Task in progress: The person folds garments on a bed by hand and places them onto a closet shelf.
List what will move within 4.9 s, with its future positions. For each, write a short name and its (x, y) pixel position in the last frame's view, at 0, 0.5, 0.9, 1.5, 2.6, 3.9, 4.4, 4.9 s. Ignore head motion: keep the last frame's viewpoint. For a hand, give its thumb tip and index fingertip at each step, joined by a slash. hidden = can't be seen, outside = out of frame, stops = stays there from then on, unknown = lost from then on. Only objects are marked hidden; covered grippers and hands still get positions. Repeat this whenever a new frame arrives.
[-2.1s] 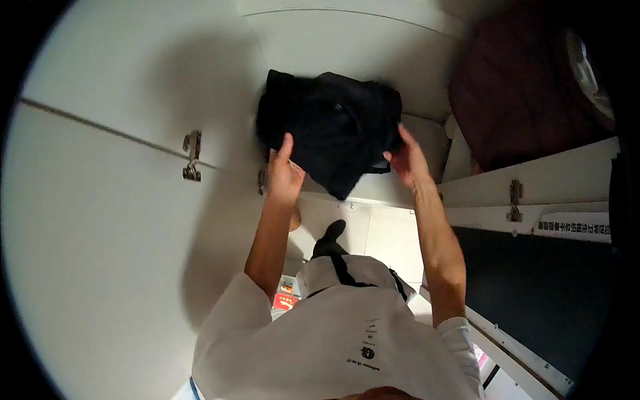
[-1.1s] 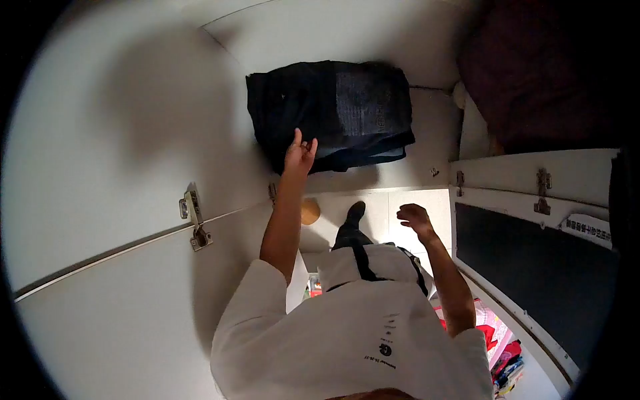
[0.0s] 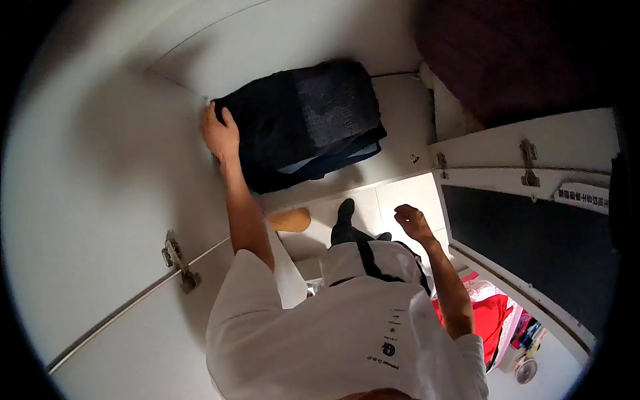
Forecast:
folded black garment: (266, 128) (274, 129) (268, 128) (264, 126) (282, 123) hidden hidden hidden
left hand: (224, 109)/(216, 105) (238, 118)/(228, 110) (229, 113)/(215, 120) (215, 108)/(200, 112) (274, 122)/(256, 114) (466, 336)/(469, 334) (443, 374)/(444, 376) (410, 370)/(415, 366)
right hand: (396, 216)/(397, 210) (237, 125)/(234, 103) (268, 86)/(283, 72) (279, 80)/(285, 72) (314, 147)/(316, 124) (427, 368)/(422, 367) (407, 382)/(401, 381) (390, 381)/(384, 383)

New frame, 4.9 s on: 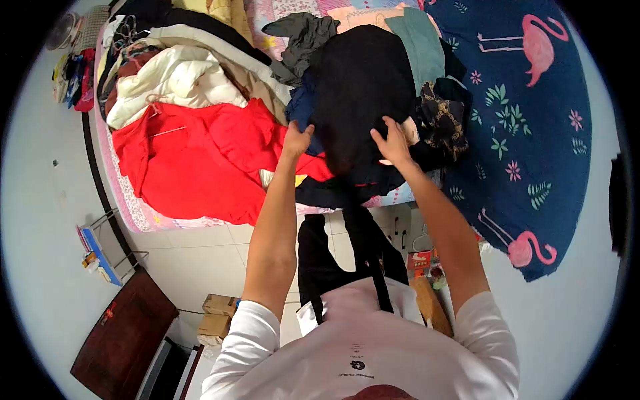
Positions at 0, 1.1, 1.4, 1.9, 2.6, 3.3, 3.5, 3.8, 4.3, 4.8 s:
soft charcoal-black garment: (360, 95) (387, 90) (326, 132) (231, 194) (175, 151) stops
black trousers: hidden hidden hidden (351, 85) (345, 71) (357, 85) (159, 257) (177, 326) (177, 343) (202, 364)
left hand: (311, 125)/(295, 120) (345, 164)/(347, 160) (302, 169)/(320, 164) (183, 175)/(187, 170) (249, 179)/(250, 171) (260, 158)/(298, 151) (130, 199)/(172, 146) (136, 244)/(145, 197) (112, 308)/(121, 265) (162, 280)/(191, 220)
right hand: (373, 130)/(384, 116) (423, 132)/(432, 104) (322, 188)/(318, 146) (304, 198)/(299, 175) (349, 112)/(358, 79) (475, 101)/(428, 46) (399, 144)/(359, 70) (268, 200)/(264, 99) (215, 190)/(227, 143) (228, 246)/(208, 205)

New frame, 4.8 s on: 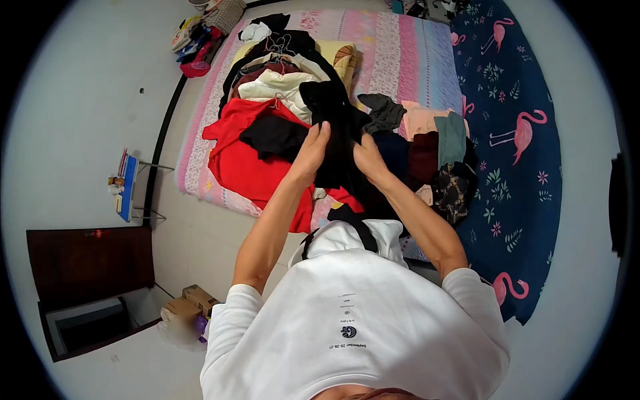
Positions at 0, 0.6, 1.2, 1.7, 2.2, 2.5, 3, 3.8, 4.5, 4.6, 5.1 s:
black trousers: (338, 130) (315, 141) (307, 153) (314, 170) (299, 201) (258, 226) (238, 281) (215, 308) (217, 306) (215, 307) (242, 304)
left hand: (325, 121)/(335, 122) (343, 167)/(322, 138) (334, 168)/(319, 150) (312, 171)/(317, 168) (276, 196)/(284, 189) (281, 221)/(277, 204) (219, 283)/(226, 276) (245, 283)/(242, 275) (224, 284)/(231, 276) (226, 280)/(234, 274) (232, 289)/(230, 281)
right hand: (346, 132)/(341, 124) (339, 147)/(330, 145) (327, 176)/(333, 168) (328, 190)/(334, 184) (322, 174)/(318, 170) (284, 208)/(288, 200) (282, 207)/(289, 201) (243, 303)/(243, 264) (241, 286)/(248, 282) (238, 288)/(245, 286) (254, 247)/(268, 244)

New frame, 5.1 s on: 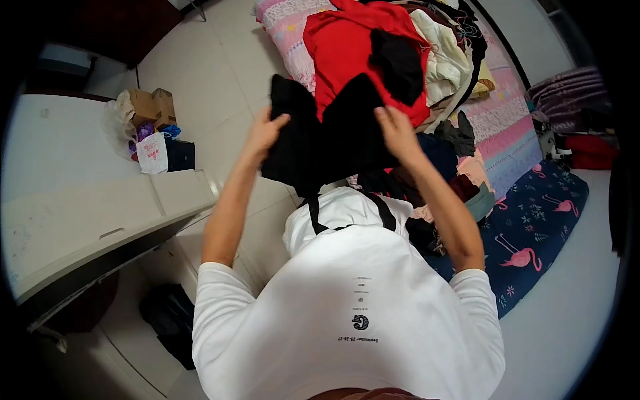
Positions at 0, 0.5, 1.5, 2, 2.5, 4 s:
black trousers: (325, 140) (359, 87) (333, 124) (351, 114) (343, 118) (222, 332)
left hand: (289, 115)/(288, 107) (166, 100)/(164, 96) (166, 91)/(166, 93) (320, 79)/(314, 71) (284, 108)/(290, 116) (213, 360)/(215, 355)
right hand: (377, 109)/(380, 119) (525, 120)/(515, 122) (511, 113)/(501, 116) (327, 87)/(332, 86) (285, 141)/(289, 125) (242, 209)/(244, 211)

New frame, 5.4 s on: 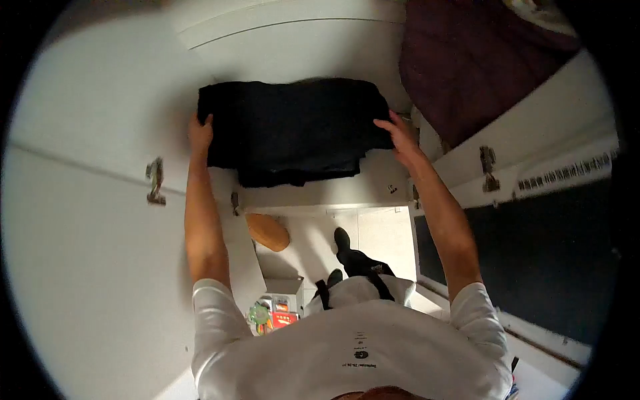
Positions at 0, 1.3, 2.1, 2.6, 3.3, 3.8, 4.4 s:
black trousers: (295, 122) (318, 114) (369, 256) hidden hidden hidden hidden
left hand: (211, 115)/(202, 105) (271, 106)/(263, 97) (430, 352)/(444, 349) outside outside outside outside
right hand: (377, 123)/(381, 114) (351, 132)/(358, 117) (432, 358)/(435, 359) outside outside outside outside

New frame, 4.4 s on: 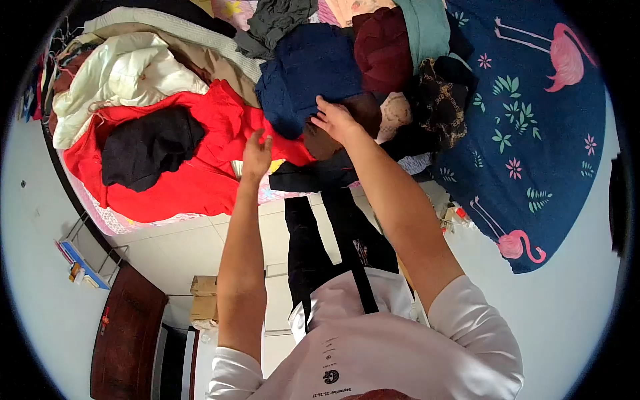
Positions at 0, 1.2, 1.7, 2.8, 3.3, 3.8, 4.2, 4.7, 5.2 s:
small folded navy garment: (305, 90) (246, 188) (263, 199) (264, 176) (239, 144) (239, 144) (239, 144) hidden hidden
folded blue garment: (320, 42) (320, 42) (320, 42) (298, 86) (272, 116) (285, 132) (285, 132) hidden hidden
folded dark gray garment: hidden hidden hidden hidden (337, 78) (333, 73) (349, 77) (215, 283) (224, 378)
left hand: (269, 136)/(262, 130) (243, 206)/(243, 191) (273, 235)/(268, 210) (255, 197)/(251, 184) (255, 175)/(255, 160) (286, 163)/(287, 158) (276, 185)/(277, 179) (277, 309)/(241, 220) (218, 359)/(212, 328)
right hand: (317, 97)/(319, 103) (297, 195)/(310, 170) (270, 221)/(276, 215) (322, 89)/(349, 76) (293, 146)/(292, 128) (361, 93)/(385, 99) (377, 76)/(371, 79) (265, 284)/(281, 253) (249, 389)/(228, 375)

